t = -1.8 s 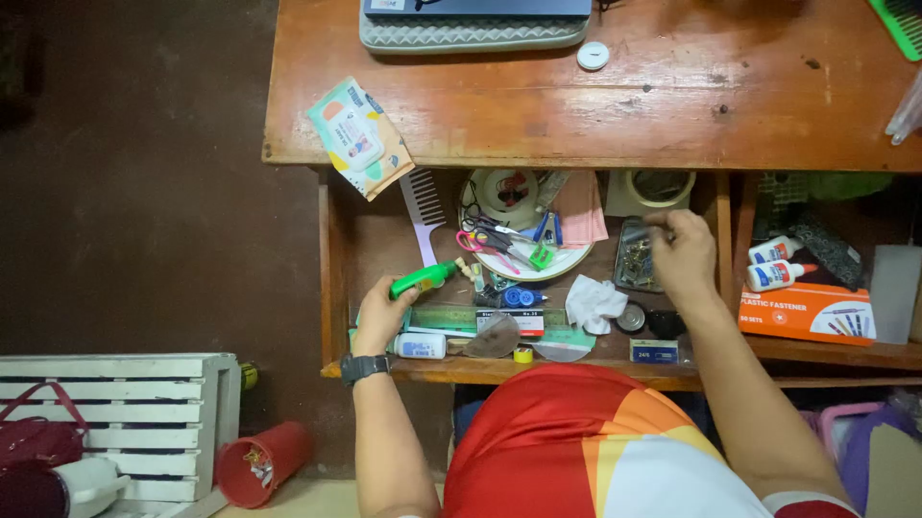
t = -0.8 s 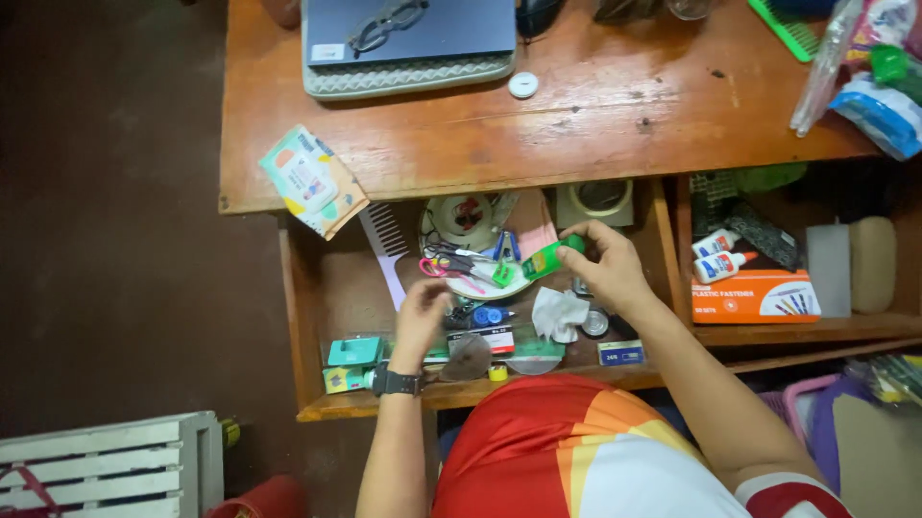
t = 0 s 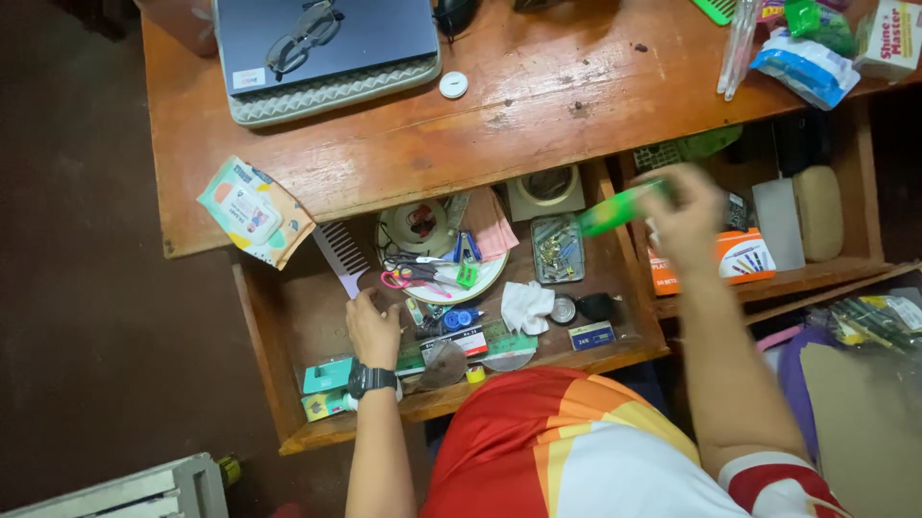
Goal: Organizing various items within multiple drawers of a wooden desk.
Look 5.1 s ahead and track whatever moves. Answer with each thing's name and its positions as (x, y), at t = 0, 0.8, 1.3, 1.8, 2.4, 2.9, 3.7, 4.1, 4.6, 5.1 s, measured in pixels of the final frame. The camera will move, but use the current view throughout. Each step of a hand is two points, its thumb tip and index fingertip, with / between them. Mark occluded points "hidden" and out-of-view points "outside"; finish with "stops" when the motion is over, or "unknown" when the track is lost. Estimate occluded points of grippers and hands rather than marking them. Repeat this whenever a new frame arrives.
green bottle: (617, 210) (723, 182) stops
small red, white and black box: (455, 342) (455, 342) (444, 346) (469, 313) (762, 186) (765, 151) (749, 149) (741, 148) stops
grey round disc: (444, 364) (444, 364) (444, 364) hidden hidden hidden (446, 352) (450, 351) (446, 319) (428, 346)
left hand: (396, 307)/(372, 290) (395, 326)/(388, 311) (414, 365)/(406, 339) (437, 345)/(434, 316) (456, 358)/(450, 339) (454, 361)/(446, 341) (442, 358)/(426, 334) (440, 360)/(428, 346) (438, 327)/(426, 319) (355, 370)/(351, 356)
right hand: (642, 193)/(643, 183) (692, 198)/(688, 180) (480, 357)/(455, 333) (496, 329)/(478, 296) (752, 207)/(765, 207) (762, 163)/(784, 159) (745, 177)/(780, 158) (714, 169)/(736, 167) (472, 331)/(463, 313) (451, 338)/(436, 321)

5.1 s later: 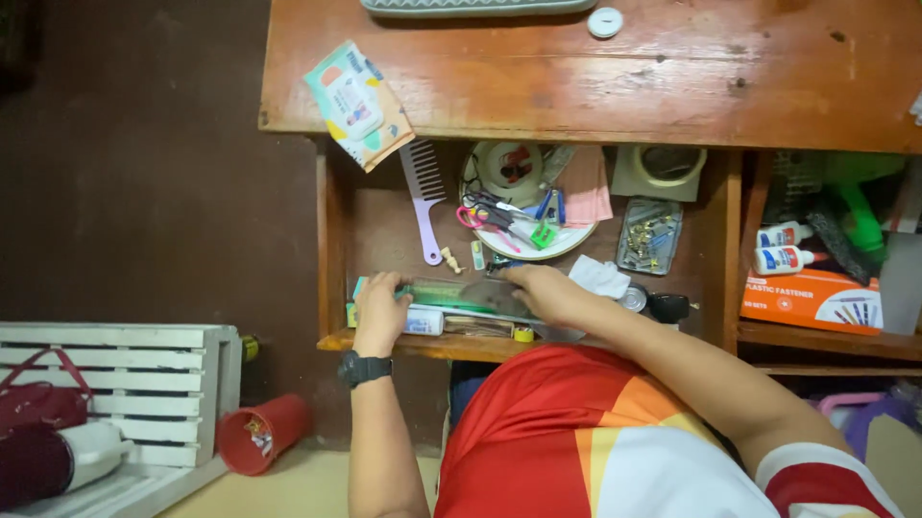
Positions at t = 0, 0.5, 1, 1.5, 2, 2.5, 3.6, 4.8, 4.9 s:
lilac wide-tooth comb: (424, 200) (424, 200) (424, 200) (428, 187) (420, 210) (368, 213) (345, 211) stops
slim brown stick-like tool: (475, 328) (480, 303) (484, 278) (489, 255) (412, 228) (355, 237) (345, 247) stops
crumpled white wipe: (599, 278) (599, 278) (599, 278) (599, 278) (599, 278) (581, 278) (415, 169) (386, 215) (391, 202)
left hand: (409, 298)/(408, 283) (399, 309)/(389, 283) (391, 298)/(388, 282) (439, 230)/(417, 212) (427, 242)/(430, 239) (371, 254)/(376, 256) (347, 261)/(357, 260) stops
right hand: (516, 295)/(504, 274) (480, 326)/(469, 320) (483, 328)/(474, 320) (491, 267)/(488, 238) (460, 258)/(446, 238) (598, 291)/(589, 271) (403, 214)/(395, 192) (406, 255)/(397, 255) (416, 213)/(405, 208)

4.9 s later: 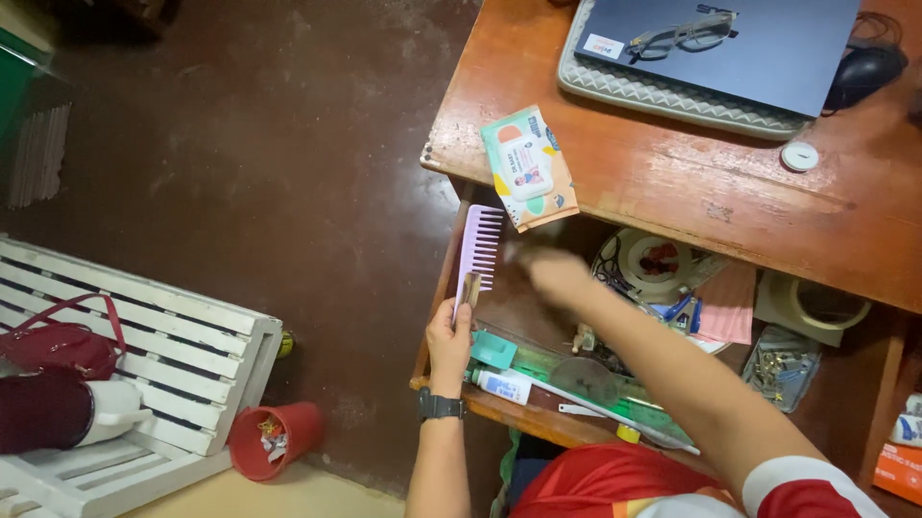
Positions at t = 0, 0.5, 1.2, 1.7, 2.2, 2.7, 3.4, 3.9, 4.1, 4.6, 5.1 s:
lilac wide-tooth comb: (477, 255) (484, 260) (486, 264) (480, 256) (479, 255) (484, 258) (473, 250) (482, 256) (483, 257) (533, 256) (563, 247)
slim brown stick-like tool: (471, 291) (477, 294) (477, 297) (473, 291) (473, 290) (475, 292) (467, 286) (476, 293) (477, 293) (523, 284) (552, 247)
crumpled white wipe: (516, 253) (524, 289) (557, 235) (538, 316) (473, 284) (479, 280) (489, 274) (570, 247) (568, 296) (581, 336) (647, 326)
left hand: (467, 305)/(471, 307) (471, 307)/(474, 305) (472, 308)/(473, 308) (469, 305)/(473, 304) (467, 305)/(471, 307) (469, 304)/(471, 300) (463, 303)/(469, 302) (469, 304)/(472, 302) (471, 304)/(473, 304) (509, 291)/(509, 294) (533, 259)/(533, 261)
right hand: (535, 270)/(521, 260) (525, 331)/(501, 305) (550, 268)/(549, 263) (543, 360)/(518, 335) (482, 328)/(482, 328) (542, 265)/(538, 260) (488, 313)/(480, 306) (560, 287)/(561, 276) (555, 321)/(557, 293) (589, 348)/(581, 339) (655, 327)/(651, 320)

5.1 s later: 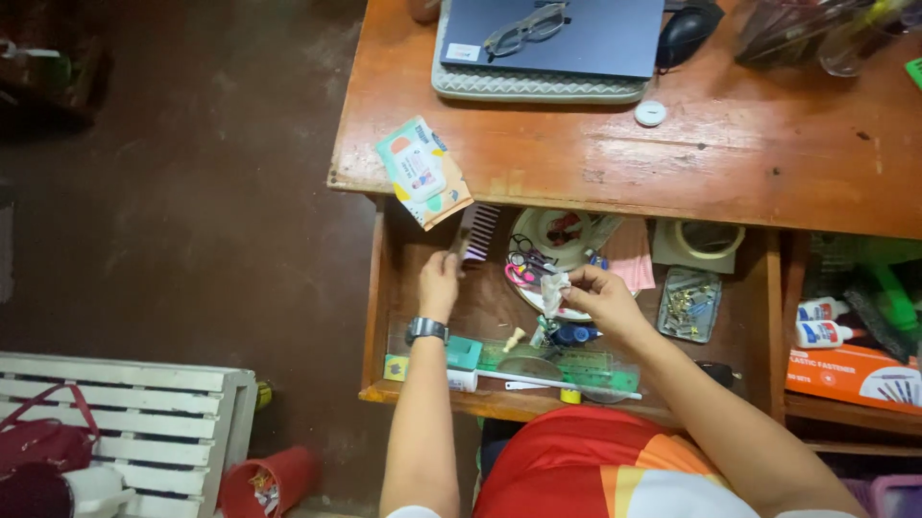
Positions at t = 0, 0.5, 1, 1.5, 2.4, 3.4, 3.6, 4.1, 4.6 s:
lilac wide-tooth comb: (477, 237) (446, 247) stops
slim brown stick-like tool: (462, 239) (431, 260) stops
crumpled white wipe: (555, 292) (564, 294) (623, 311) (626, 341) (630, 330) (607, 355) (607, 355) (604, 351) (562, 311)
cream chess pawn: (513, 340) (513, 340) (508, 312) (560, 241) (551, 235) hidden hidden hidden hidden
blue correction tape dispenser: (573, 334) (573, 334) (573, 334) (573, 334) (586, 329) (603, 319) (654, 303) (806, 343) hidden
left hand: (453, 254)/(457, 256) (465, 282)/(456, 268) (495, 311)/(484, 308) (542, 247)/(537, 240) (576, 334)/(585, 322) (591, 323)/(583, 321) (600, 371)/(609, 345) (585, 357)/(592, 344) (555, 325)/(555, 314)
right hand: (565, 292)/(563, 286) (586, 289)/(580, 278) (637, 301)/(632, 291) (628, 332)/(620, 326) (633, 320)/(625, 315) (613, 326)/(606, 309) (662, 307)/(653, 288) (813, 343)/(815, 331) (753, 334)/(770, 332)

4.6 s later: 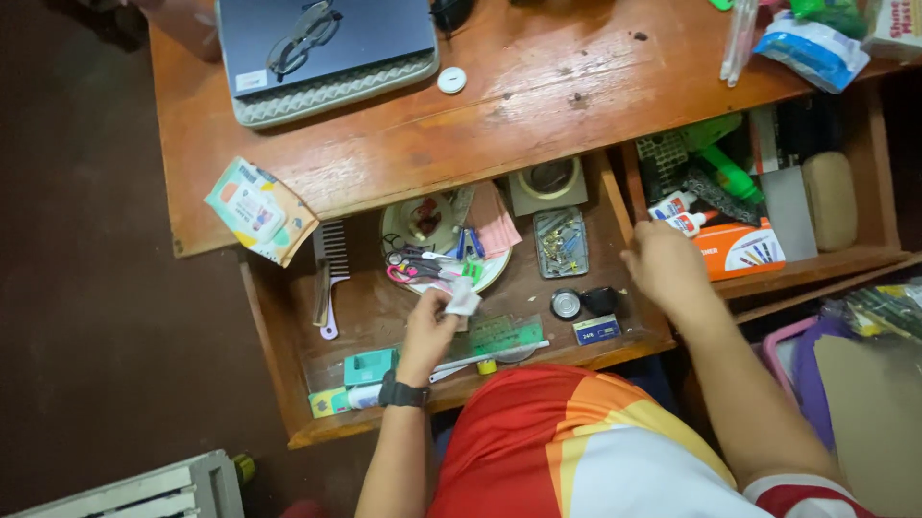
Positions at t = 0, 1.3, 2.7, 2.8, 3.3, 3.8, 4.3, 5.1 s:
crumpled white wipe: (460, 296) (402, 323) (371, 326) stops
small teal sharpener: hidden hidden (497, 312) (501, 308) (500, 298) (499, 286) (500, 289) (503, 297)
small pale green eraser: hidden hidden hidden hidden hidden (475, 306) (471, 296) (488, 276)
left hand: (456, 312)/(453, 302) (403, 331)/(398, 328) (470, 329)/(464, 316) (484, 330)/(464, 311) (485, 331)/(479, 312) (475, 317)/(463, 300) (468, 313)/(455, 297) (469, 316)/(466, 304)
right hand: (625, 253)/(638, 246) (445, 328)/(434, 321) (497, 304)/(487, 294) (499, 301)/(488, 291) (499, 273)/(490, 279) (500, 250)/(472, 258) (495, 256)/(476, 259) (492, 271)/(479, 270)

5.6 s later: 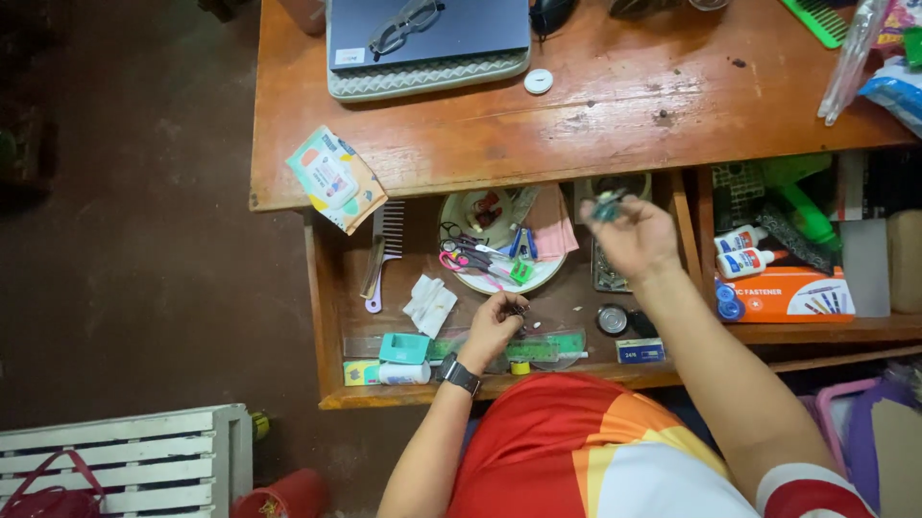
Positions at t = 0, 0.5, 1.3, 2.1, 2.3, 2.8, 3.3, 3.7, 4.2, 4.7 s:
small black clip: hidden (515, 320) (527, 313) (615, 220) hidden hidden hidden hidden hidden hidden
left hand: (519, 319)/(524, 304) (493, 304)/(499, 301) (492, 314)/(486, 304) (500, 321)/(498, 308) (499, 322)/(500, 309) (466, 305)/(471, 299) (490, 307)/(496, 305) (510, 309)/(512, 301) (459, 310)/(459, 299) (368, 347)/(371, 344)
right hand: (628, 201)/(620, 195) (570, 260)/(565, 244) (543, 320)/(539, 312) (598, 211)/(599, 212) (615, 200)/(628, 179) (558, 324)/(549, 317) (550, 294)/(542, 290) (548, 285)/(535, 279) (481, 284)/(458, 294) (397, 331)/(389, 338)

